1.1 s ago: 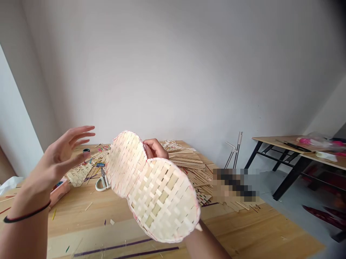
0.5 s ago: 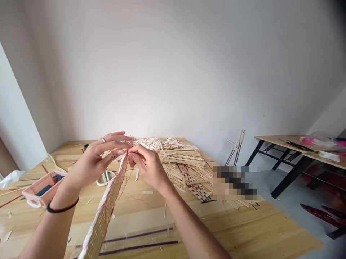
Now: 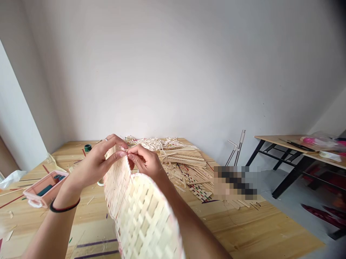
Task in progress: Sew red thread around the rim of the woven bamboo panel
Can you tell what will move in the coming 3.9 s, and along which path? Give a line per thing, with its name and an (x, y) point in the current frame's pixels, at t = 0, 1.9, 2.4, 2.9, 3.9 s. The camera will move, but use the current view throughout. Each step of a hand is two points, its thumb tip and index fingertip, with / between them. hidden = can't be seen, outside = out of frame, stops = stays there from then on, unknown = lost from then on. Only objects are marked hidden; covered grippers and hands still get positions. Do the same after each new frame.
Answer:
gourd-shaped woven bamboo panel: (138, 209) (114, 155) (101, 151) (125, 143) (142, 190)
sewing needle with red thread: (127, 151) (227, 166) (206, 154) (186, 141) (294, 120)
left hand: (124, 151)/(127, 150) (95, 140)/(98, 143) (74, 138)/(80, 146) (99, 136)/(101, 138) (129, 164)/(129, 166)
right hand: (128, 154)/(128, 159) (283, 139)/(278, 137) unknown

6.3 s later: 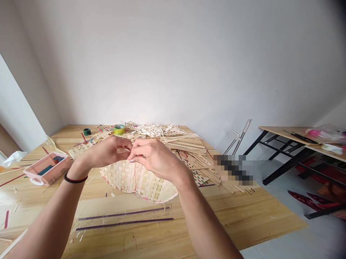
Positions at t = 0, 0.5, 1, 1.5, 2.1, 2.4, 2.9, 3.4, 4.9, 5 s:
gourd-shaped woven bamboo panel: (138, 179) (138, 178) (151, 178) (147, 181) (141, 180) (136, 174) (100, 159) hidden (136, 155) (139, 159)
sewing needle with red thread: (129, 158) (130, 156) (140, 147) (134, 154) (174, 128) (222, 115) (225, 131) (233, 120) (240, 112) outside
left hand: (132, 155)/(133, 157) (130, 152)/(131, 156) (134, 152)/(135, 156) (131, 154)/(135, 158) (123, 149)/(124, 154) (122, 148)/(122, 153) (83, 130)/(83, 140) unknown
right hand: (132, 157)/(129, 163) (134, 156)/(129, 159) (145, 151)/(141, 146) (133, 157)/(134, 159) (173, 126)/(174, 130) (215, 116)/(219, 119) (229, 124)/(228, 128) (230, 116)/(231, 122) (251, 108)/(255, 116) outside

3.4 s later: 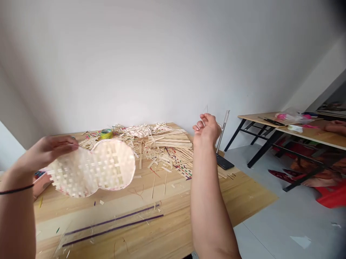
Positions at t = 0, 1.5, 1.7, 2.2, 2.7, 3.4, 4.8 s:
gourd-shaped woven bamboo panel: hidden (121, 159) (124, 164) (117, 183) (113, 171) (114, 168) (118, 169)
sewing needle with red thread: (207, 115) (195, 111) (284, 56) (192, 128) (113, 190) (105, 185) (106, 190)
right hand: (203, 112)/(205, 117) (200, 107)/(208, 113) (279, 41)/(283, 50) unknown

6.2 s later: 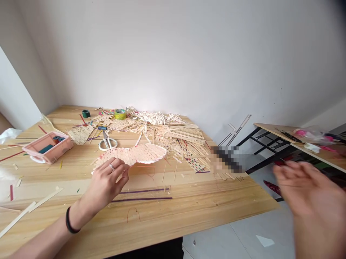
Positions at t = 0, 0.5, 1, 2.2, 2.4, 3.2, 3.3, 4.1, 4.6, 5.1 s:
gourd-shaped woven bamboo panel: (131, 155) (139, 158) (135, 158) stops
sewing needle with red thread: (276, 164) (254, 159) (216, 152) (138, 165) (137, 165) (136, 165) (135, 162) (133, 163) (138, 163) (136, 162)

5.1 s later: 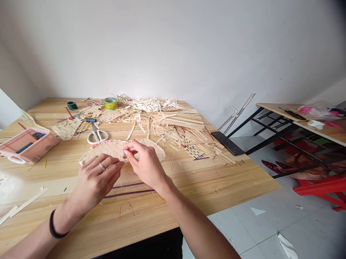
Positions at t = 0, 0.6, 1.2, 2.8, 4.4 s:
gourd-shaped woven bamboo panel: (122, 150) (121, 149) (126, 142) (121, 141) (119, 150)
sewing needle with red thread: (124, 155) (121, 157) (118, 156) (184, 176) (229, 156)
left hand: (117, 168)/(124, 167) (115, 166)/(122, 163) (108, 160)/(114, 157) (104, 157)/(108, 156) (111, 162)/(116, 160)
right hand: (125, 151)/(122, 152) (125, 155)/(120, 158) (121, 158)/(116, 163) (188, 177)/(189, 185) (213, 145)/(222, 154)

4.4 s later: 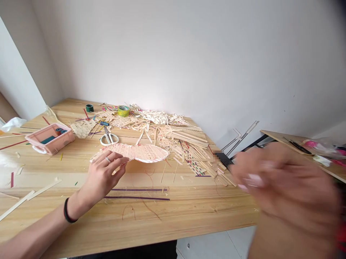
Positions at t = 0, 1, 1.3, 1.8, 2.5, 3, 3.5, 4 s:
sewing needle with red thread: (232, 171) (135, 161) (133, 161) (134, 163) (132, 158) (131, 160) (136, 169) (132, 162)
right hand: (220, 160)/(227, 170) (139, 160)/(138, 165) (136, 159)/(134, 163) (136, 161)/(135, 166) (135, 158)/(130, 160) (134, 161)/(128, 162) (141, 171)/(134, 166) (134, 162)/(129, 163)

